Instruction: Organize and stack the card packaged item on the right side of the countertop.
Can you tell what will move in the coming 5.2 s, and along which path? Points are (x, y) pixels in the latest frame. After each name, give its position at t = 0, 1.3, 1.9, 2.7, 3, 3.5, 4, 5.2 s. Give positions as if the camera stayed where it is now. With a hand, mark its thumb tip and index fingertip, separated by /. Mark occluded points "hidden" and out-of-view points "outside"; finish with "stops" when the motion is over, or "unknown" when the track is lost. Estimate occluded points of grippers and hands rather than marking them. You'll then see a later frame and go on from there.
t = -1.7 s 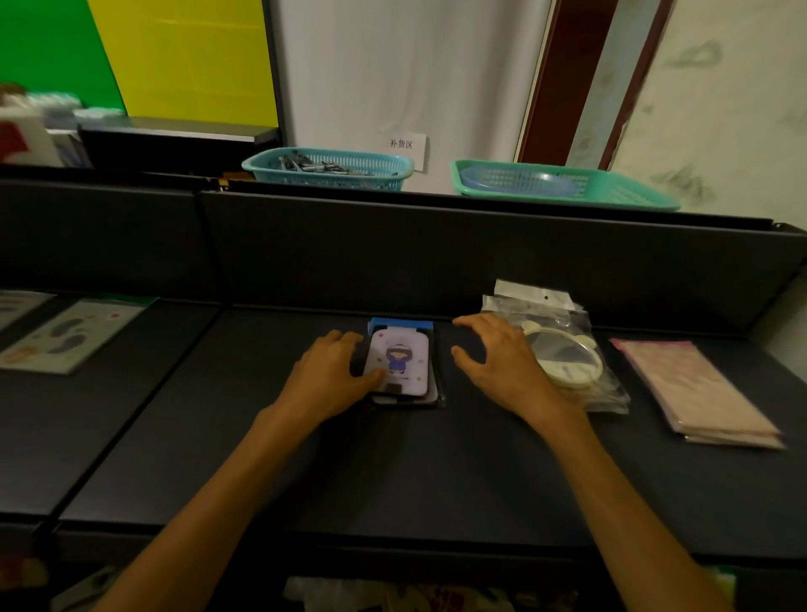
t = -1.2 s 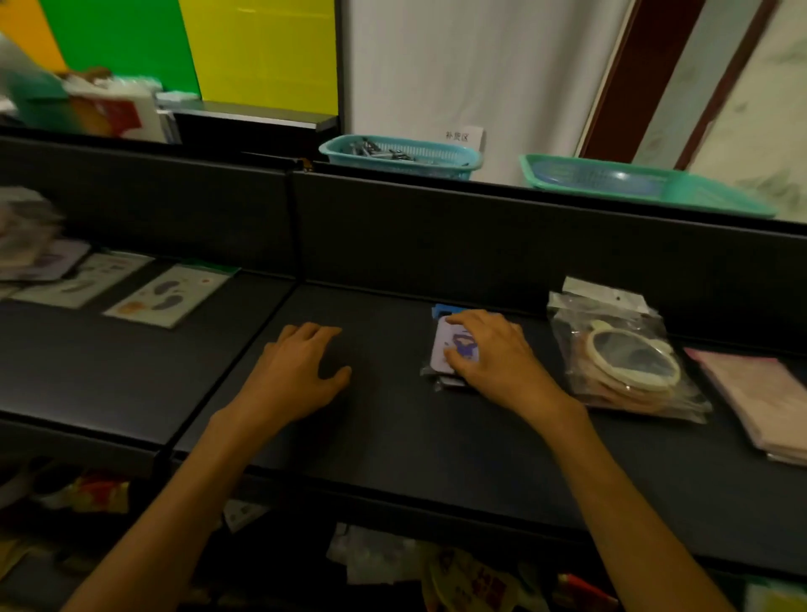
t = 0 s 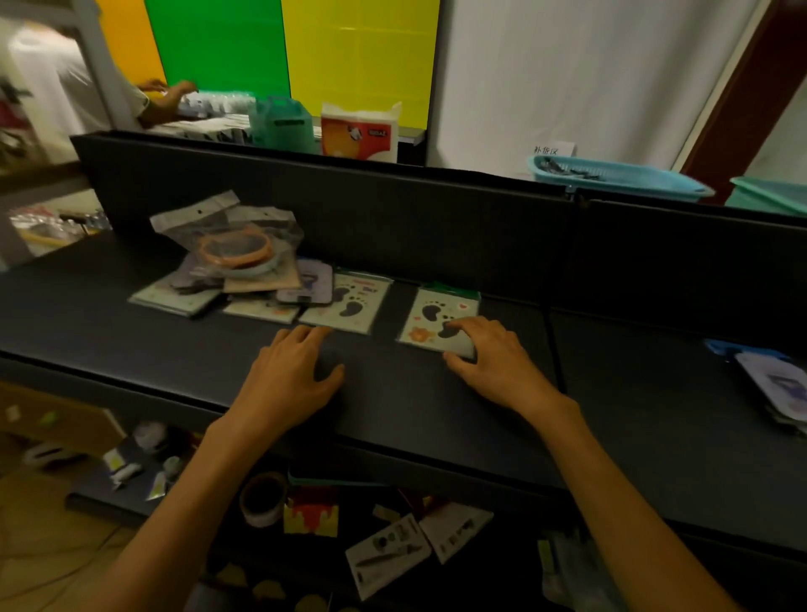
footprint card pack with orange bear: (440, 318) (440, 318) (427, 321) (428, 333) (444, 342) (627, 435) outside outside
bagged orange bear-ear mirror: (236, 246) (205, 231) (213, 231) (204, 212) (238, 236) (429, 324) (761, 467) outside
left hand: (346, 361)/(332, 318) (240, 252)/(241, 241) (247, 262)/(237, 222) (232, 234)/(225, 204) (268, 259)/(264, 220) (430, 337)/(436, 287) (671, 443)/(687, 379) (774, 367)/(776, 315)
right hand: (444, 352)/(446, 319) (379, 316)/(427, 305) (383, 323)/(458, 299) (415, 327)/(445, 323) (444, 341)/(456, 326) (650, 458)/(690, 423) outside outside

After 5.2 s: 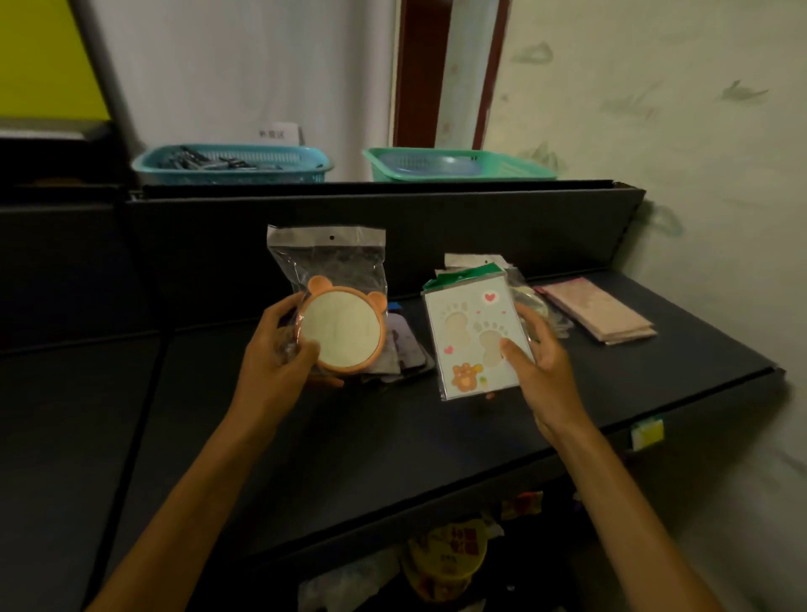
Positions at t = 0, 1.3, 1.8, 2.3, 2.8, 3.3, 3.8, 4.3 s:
footprint card pack with orange bear: (477, 334) (283, 375) (283, 384) stops
bagged orange bear-ear mirror: (340, 328) (169, 367) (261, 358) (417, 361) (498, 348) (488, 297) (479, 301) (476, 302)
left hand: (318, 343)/(302, 294) (87, 407)/(53, 347) (196, 390)/(174, 334) (423, 394)/(406, 338) (544, 376)/(524, 324) (522, 306)/(508, 266) (514, 293)/(492, 259) (523, 300)/(494, 270)
right hand: (502, 341)/(512, 305) (300, 371)/(317, 340) (381, 391)/(386, 353) (566, 407)/(562, 371) (651, 399)/(643, 365) (613, 334)/(606, 307) (580, 296)/(573, 274) (587, 300)/(577, 277)

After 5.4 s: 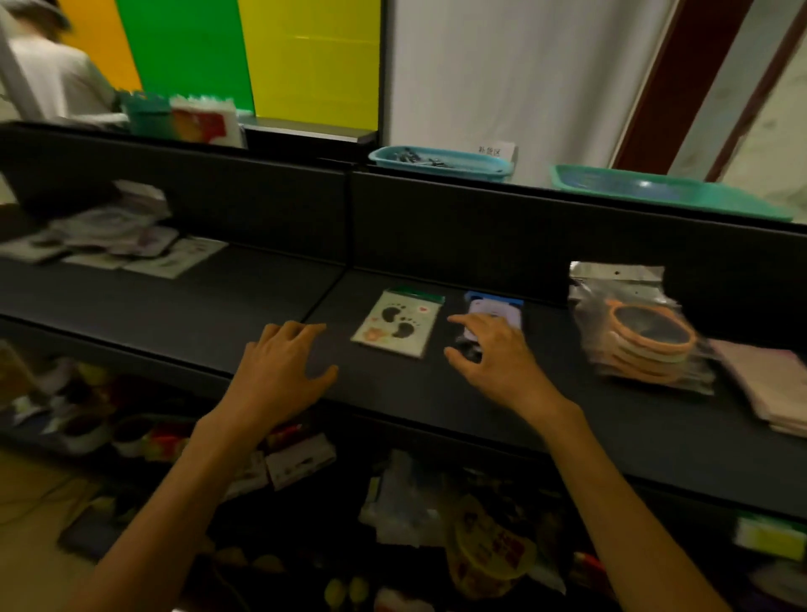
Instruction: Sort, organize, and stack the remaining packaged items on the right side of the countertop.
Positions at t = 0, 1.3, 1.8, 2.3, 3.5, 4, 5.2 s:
bagged blue bear-ear mirror: (111, 222) (111, 222) (111, 225) (107, 231) (122, 241) (187, 285) (335, 256)
Happy Day footprint card pack: (179, 256) (179, 256) (179, 256) (167, 250) (183, 278) (254, 349) (413, 298)
left hand: (339, 361)/(325, 313) (80, 255)/(79, 225) (97, 226)/(96, 202) (82, 224)/(91, 201) (93, 238)/(114, 222) (160, 285)/(178, 261) (316, 257)/(321, 237)
right hand: (445, 348)/(449, 314) (168, 252)/(185, 231) (158, 252)/(192, 231) (119, 258)/(189, 237) (168, 284)/(192, 265) (238, 363)/(276, 338) (417, 309)/(444, 284)

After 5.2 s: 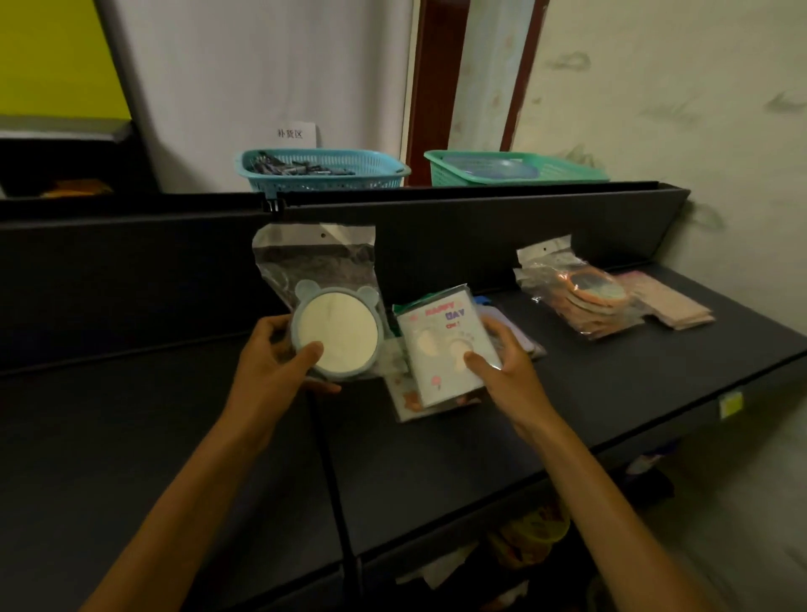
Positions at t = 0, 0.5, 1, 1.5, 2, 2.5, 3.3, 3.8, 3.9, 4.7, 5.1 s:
bagged blue bear-ear mirror: (337, 332) (349, 307) (386, 314) (523, 315) (599, 306) (598, 269) (603, 277) stops
Happy Day footprint card pack: (446, 344) (424, 358) (414, 366) stops
left hand: (318, 344)/(301, 314) (330, 319)/(313, 289) (369, 325)/(351, 293) (514, 326)/(489, 300) (594, 315)/(570, 295) (594, 271)/(567, 259) (607, 277)/(577, 267) (579, 301)/(546, 280) (578, 310)/(537, 289) (399, 512)/(338, 460) outside
right hand: (468, 356)/(477, 318) (442, 359)/(453, 328) (492, 358)/(499, 324) (620, 353)/(615, 322) (676, 340)/(665, 312) (662, 298)/(658, 278) (650, 286)/(641, 268) (656, 275)/(645, 253) (654, 278)/(642, 255) (487, 417)/(464, 372) (295, 502)/(272, 442)

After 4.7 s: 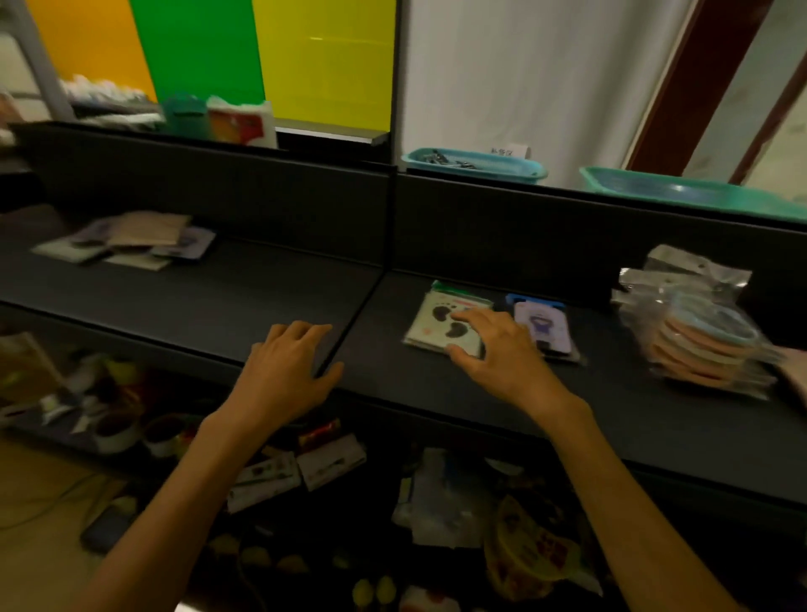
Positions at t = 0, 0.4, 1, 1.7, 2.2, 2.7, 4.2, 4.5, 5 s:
peach quilted flat pack: (149, 228) (149, 228) (149, 228) (145, 226) (151, 228) (152, 220) (294, 305) (356, 322) (478, 298)
lilac cartoon girl pack: (189, 242) (189, 242) (189, 242) (189, 242) (188, 243) (214, 250) (374, 390) (449, 415) (577, 382)
left hand: (346, 359)/(331, 315) (196, 348)/(186, 307) (110, 273)/(101, 246) (128, 231)/(124, 215) (130, 233)/(137, 210) (133, 228)/(136, 201) (252, 311)/(269, 276) (317, 328)/(328, 289) (445, 308)/(447, 271)
right hand: (447, 345)/(452, 311) (298, 322)/(307, 291) (198, 265)/(214, 242) (148, 237)/(189, 226) (145, 248)/(203, 230) (178, 262)/(236, 234) (378, 413)/(401, 382) (461, 442)/(487, 408) (602, 400)/(622, 370)

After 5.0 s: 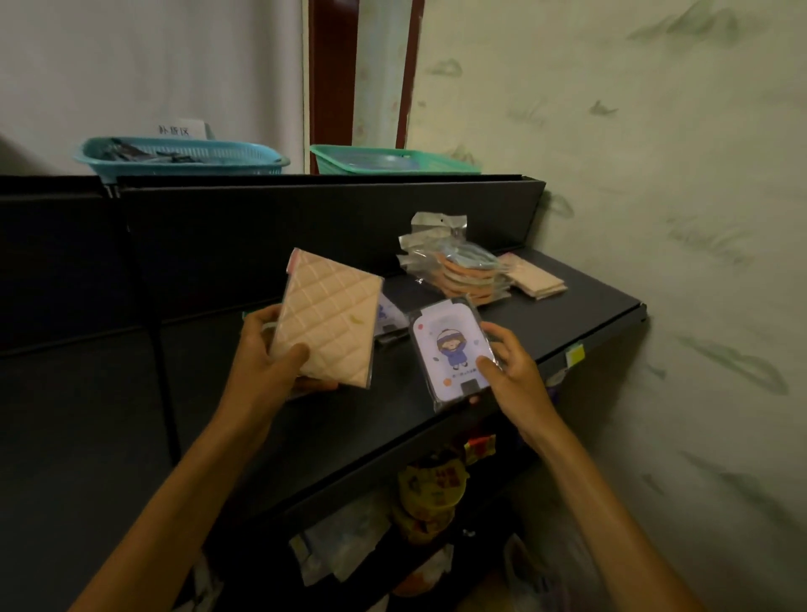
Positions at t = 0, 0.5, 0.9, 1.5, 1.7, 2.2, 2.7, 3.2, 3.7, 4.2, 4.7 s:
peach quilted flat pack: (328, 317) (306, 299) (290, 298) (320, 297) (360, 287) (491, 263) (547, 265) (532, 265) (534, 270) stops
lilac cartoon girl pack: (453, 350) (404, 302) (379, 301) (390, 307) stops
left hand: (306, 345)/(284, 303) (291, 323)/(266, 286) (278, 324)/(248, 291) (308, 320)/(279, 288) (350, 309)/(327, 276) (488, 280)/(472, 252) (556, 278)/(536, 256) (539, 270)/(517, 256) (542, 275)/(519, 260) (567, 297)/(543, 268) (508, 350)/(473, 316)
right hand: (478, 354)/(479, 324) (425, 304)/(424, 280) (398, 298)/(393, 278) (420, 311)/(414, 287) (458, 312)/(450, 289) (557, 298)/(549, 279) (583, 286)/(573, 273) (572, 276)/(562, 264) (573, 274)/(563, 261) (584, 279)/(572, 264) (532, 318)/(515, 296)

